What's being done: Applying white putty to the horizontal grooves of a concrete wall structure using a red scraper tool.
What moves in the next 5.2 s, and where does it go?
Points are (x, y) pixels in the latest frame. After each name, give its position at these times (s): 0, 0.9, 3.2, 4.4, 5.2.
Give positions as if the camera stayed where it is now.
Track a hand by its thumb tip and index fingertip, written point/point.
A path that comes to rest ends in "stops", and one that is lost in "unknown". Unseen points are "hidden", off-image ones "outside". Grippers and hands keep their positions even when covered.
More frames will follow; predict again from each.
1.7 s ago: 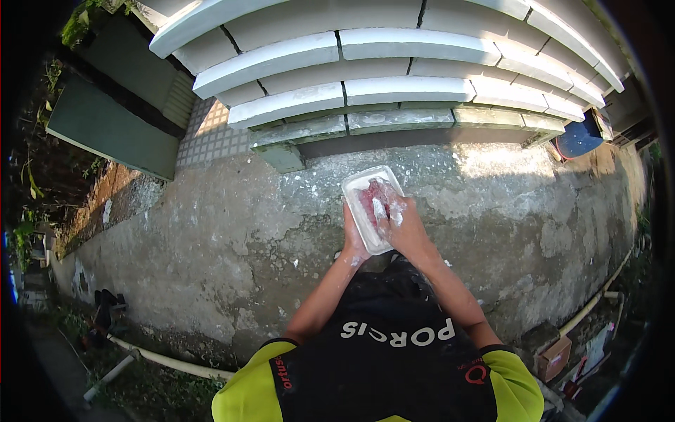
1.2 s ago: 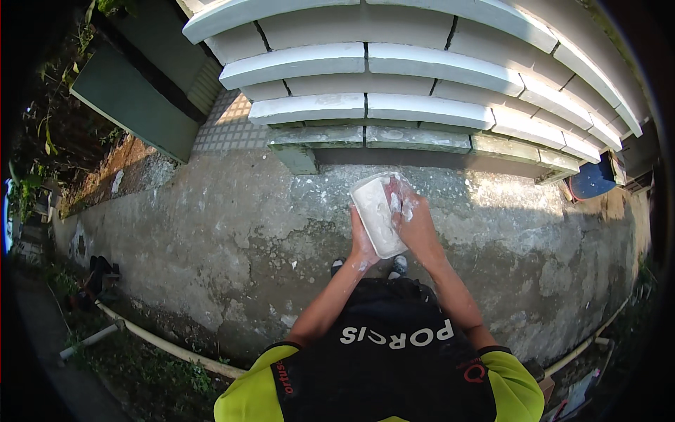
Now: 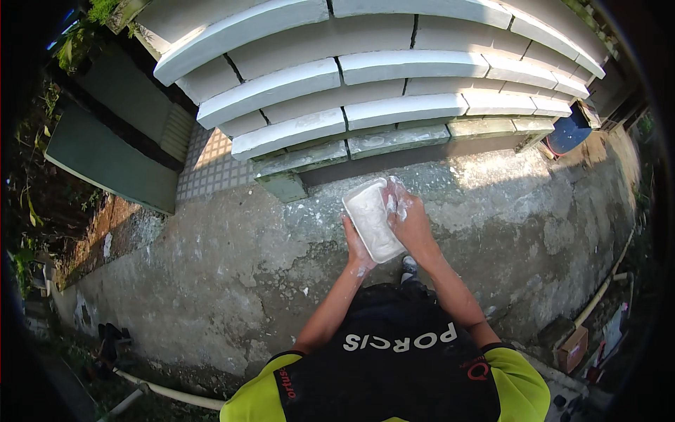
white plastic putty tray: (377, 220) (377, 219) (387, 216) (393, 218) (399, 219)
red scraper: (390, 198) (384, 201) (409, 199) (414, 201) (415, 195)
left hand: (341, 215)/(372, 200) (344, 212)/(374, 196) (364, 210)/(387, 196) (369, 211)/(393, 198) (373, 211)/(398, 198)
right hand: (392, 212)/(390, 185) (388, 219)/(385, 191) (412, 216)/(410, 189) (420, 216)/(418, 189) (419, 211)/(416, 187)

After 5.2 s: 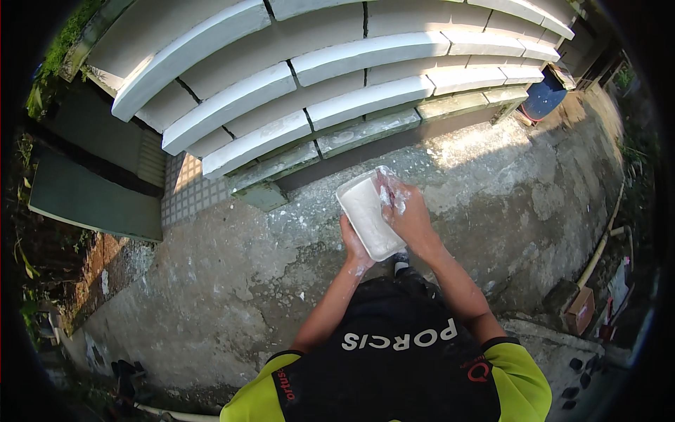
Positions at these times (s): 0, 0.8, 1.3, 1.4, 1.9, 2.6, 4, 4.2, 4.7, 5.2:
white plastic putty tray: (372, 215) (377, 211) (378, 213) (381, 214) (382, 215) (391, 209) (415, 188) (412, 188) (410, 183) (403, 188)
red scraper: (383, 190) (375, 210) (397, 194) (407, 190) (409, 191) (416, 190) (421, 181) (433, 163) (425, 165) (409, 180)
left hand: (344, 212)/(368, 194) (348, 210)/(369, 193) (352, 208)/(375, 188) (353, 208)/(379, 188) (355, 209)/(379, 191) (364, 207)/(385, 189) (389, 190)/(402, 172) (390, 187)/(407, 166) (386, 184)/(402, 164) (380, 194)/(395, 175)
right hand: (389, 206)/(383, 181) (383, 227)/(376, 199) (404, 213)/(397, 186) (410, 205)/(405, 179) (413, 208)/(407, 182) (418, 203)/(416, 179) (430, 192)/(420, 167) (438, 178)/(428, 151) (435, 179)/(426, 152) (419, 194)/(408, 168)

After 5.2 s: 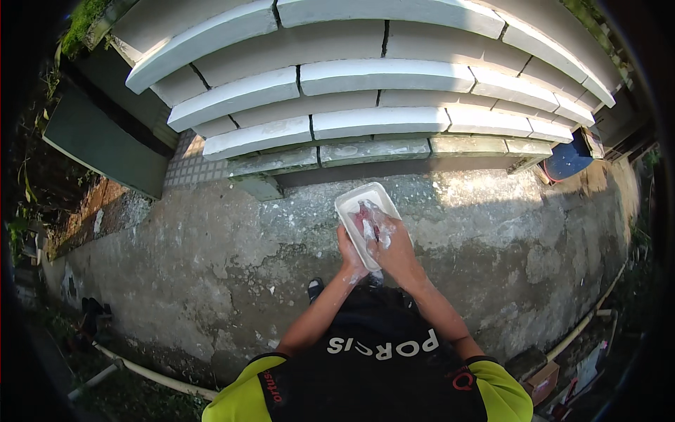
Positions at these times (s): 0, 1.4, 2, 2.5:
white plastic putty tray: (369, 223) (228, 270) (182, 235) (166, 167)
red scraper: (366, 219) (223, 248) (177, 196) (155, 144)
left hand: (343, 222)/(365, 207) (207, 275)/(220, 258) (165, 240)/(178, 223) (153, 173)/(165, 161)
right hand: (373, 236)/(369, 207) (223, 244)/(230, 224) (179, 187)/(182, 179) (154, 151)/(157, 138)

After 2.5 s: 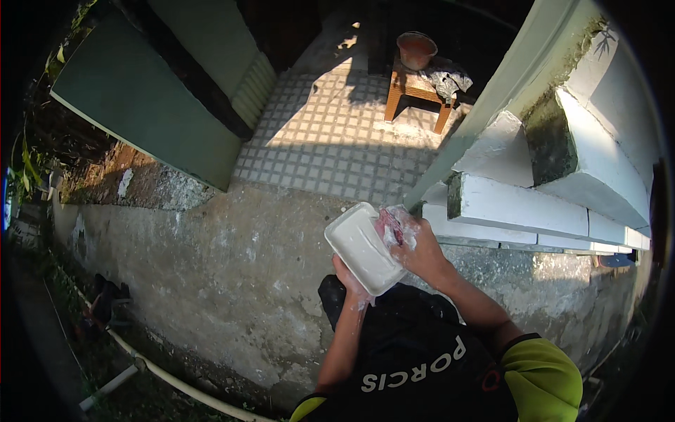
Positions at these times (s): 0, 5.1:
right hand: (393, 245)/(393, 214) (436, 90)/(434, 91)

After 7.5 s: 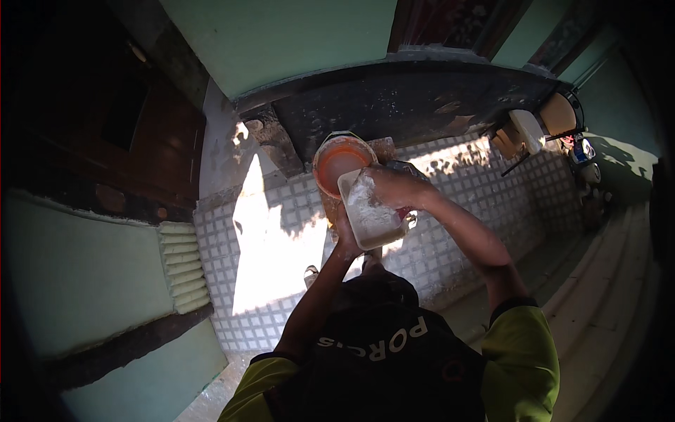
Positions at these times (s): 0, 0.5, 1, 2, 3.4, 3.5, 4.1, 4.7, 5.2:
white plastic putty tray: (371, 208) (368, 202) (367, 200) (308, 253) outside outside outside outside outside
red scraper: (403, 211) (398, 203) (399, 200) hidden outside outside outside outside outside
left hand: (342, 198)/(372, 189) (339, 194)/(365, 185) (337, 189)/(364, 182) (280, 271)/(296, 245) outside outside outside outside outside
right hand: (371, 201)/(364, 178) (381, 178)/(372, 169) (370, 173)/(357, 162) (309, 258)/(292, 249) outside outside outside outside outside

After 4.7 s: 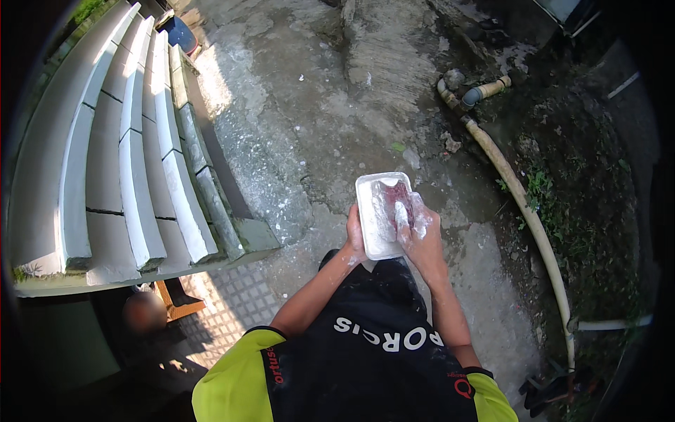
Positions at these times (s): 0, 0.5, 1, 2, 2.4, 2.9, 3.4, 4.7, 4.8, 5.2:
white plastic putty tray: (384, 215) (372, 103) (296, 52) (273, 47) (299, 62) (302, 77) (292, 79) (309, 75) stops
red scraper: (393, 203) (379, 71) (291, 17) (259, 29) (277, 30) (290, 55) (287, 62) (296, 45) (300, 49) (312, 52)
left hand: (360, 202)/(386, 195) (345, 99)/(369, 87) (274, 59)/(290, 44) (265, 59)/(258, 50) (294, 80)/(283, 67) (299, 93)/(284, 83) (288, 97)/(276, 83) (307, 92)/(288, 79) (309, 92)/(290, 79) (314, 91)/(296, 79)
right hand: (405, 221)/(405, 206) (387, 78)/(383, 71) (301, 18)/(296, 15) (274, 23)/(259, 25) (288, 25)/(280, 30) (307, 47)/(286, 49) (300, 51)/(282, 55) (312, 38)/(291, 43) (317, 41)/(298, 46) (324, 41)/(307, 45)

